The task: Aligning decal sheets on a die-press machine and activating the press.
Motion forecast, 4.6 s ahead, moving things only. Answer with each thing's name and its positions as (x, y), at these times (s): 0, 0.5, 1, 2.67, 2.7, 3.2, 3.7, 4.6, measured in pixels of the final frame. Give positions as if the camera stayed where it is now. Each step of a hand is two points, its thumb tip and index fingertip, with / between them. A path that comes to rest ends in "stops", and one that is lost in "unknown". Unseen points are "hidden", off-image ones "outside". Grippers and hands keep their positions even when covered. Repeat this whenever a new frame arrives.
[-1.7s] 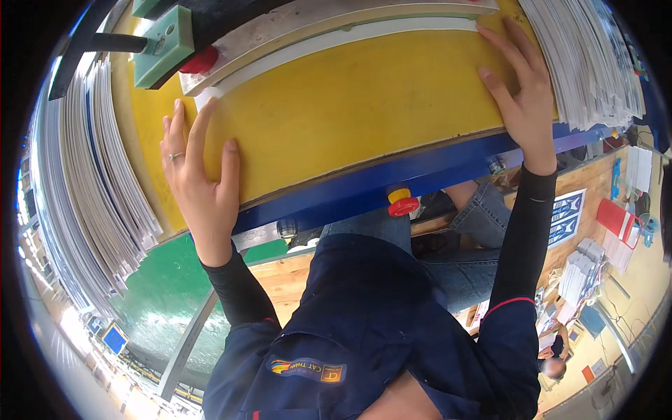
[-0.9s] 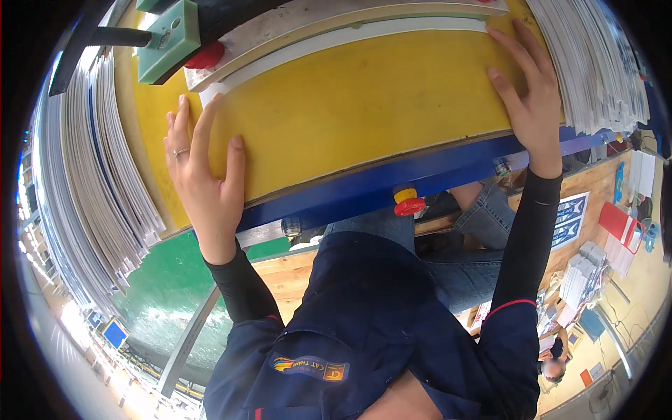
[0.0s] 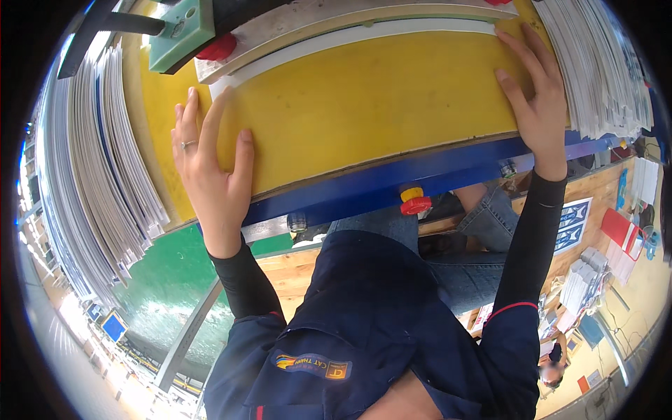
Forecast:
left hand: (241, 131)/(224, 94) (237, 131)/(226, 90) (240, 131)/(225, 92) (300, 218)/(282, 172) (301, 216)/(282, 170) (269, 186)/(241, 140) (191, 122)/(180, 106) (197, 114)/(195, 106)
right hand: (503, 70)/(502, 33) (503, 70)/(503, 34) (502, 70)/(500, 32) (514, 169)/(527, 113) (514, 166)/(528, 110) (487, 180)/(497, 169) (434, 215)/(437, 198) (479, 199)/(478, 173)

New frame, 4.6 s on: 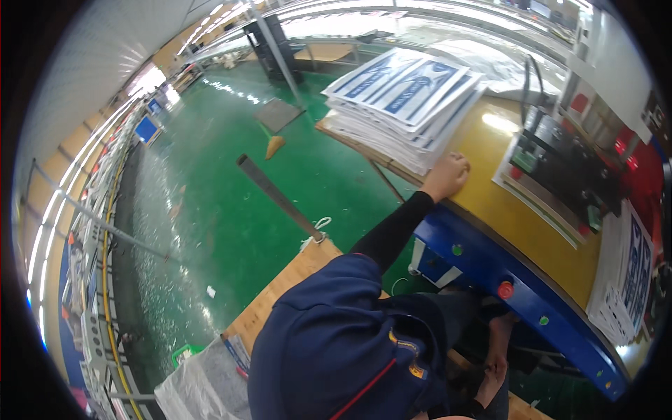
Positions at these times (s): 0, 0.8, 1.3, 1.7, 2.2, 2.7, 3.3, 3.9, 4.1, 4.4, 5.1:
blue and white Super Stroke decal sheet: (533, 210) (533, 210) (533, 210) (533, 210) (533, 210) (547, 210) (543, 211) (534, 289) (493, 335) (496, 383) (474, 400)
left hand: (464, 172)/(466, 169) (452, 157)/(456, 155) (450, 156)/(455, 154) (503, 220)/(513, 220) (557, 271)/(570, 258) (557, 266)/(568, 252) (555, 263)/(562, 252) (499, 327)/(505, 334) (434, 372)/(441, 383) (450, 350)/(461, 356) (477, 348)/(474, 354)
right hand: (489, 372)/(501, 357) (482, 359)/(488, 352) (452, 373)/(464, 359) (510, 388)/(514, 378) (509, 387)/(512, 378) (508, 387)/(512, 377) (510, 384)/(513, 374) (486, 342)/(481, 327) (479, 330)/(475, 315) (482, 339)/(481, 325) (482, 351)/(485, 341)

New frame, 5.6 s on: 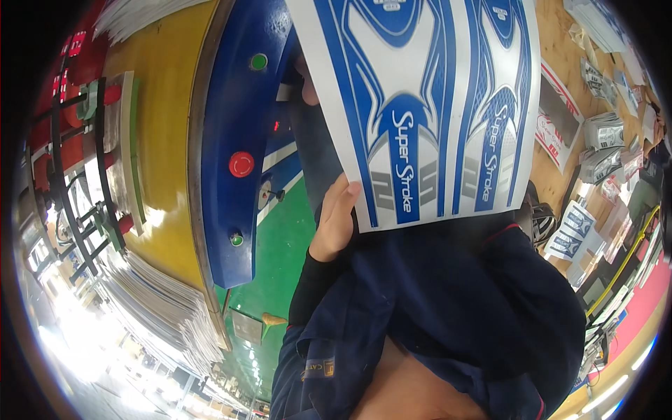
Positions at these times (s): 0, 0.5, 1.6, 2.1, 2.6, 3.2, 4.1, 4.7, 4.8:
blue and white Super Stroke decal sheet: (436, 110) (430, 106) (135, 355) (157, 342) stops
blue and white Super Stroke decal sheet: outside outside outside outside outside hidden (188, 186) (183, 154) (183, 150)
left hand: (351, 182)/(371, 165) (352, 181)/(369, 166) (148, 392)/(148, 392) (159, 328)/(159, 336) (157, 326)/(152, 325) (190, 359)/(178, 353) (176, 262)/(172, 229) (181, 230)/(164, 223) (182, 229)/(166, 221)
right hand: (368, 116)/(366, 94) (412, 51)/(424, 47) (388, 127)/(379, 108) (405, 110)/(383, 101) (394, 78)/(368, 67) outside (238, 98)/(216, 127) (192, 66)/(172, 67) (193, 59)/(167, 62)

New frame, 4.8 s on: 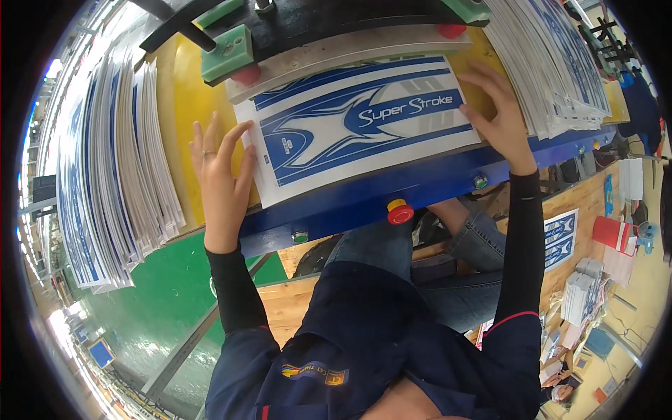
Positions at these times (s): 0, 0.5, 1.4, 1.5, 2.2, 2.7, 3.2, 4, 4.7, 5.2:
left hand: (250, 150)/(246, 121) (248, 155)/(248, 125) (246, 159)/(245, 126) (244, 161)/(243, 128) (240, 160)/(240, 128) stops

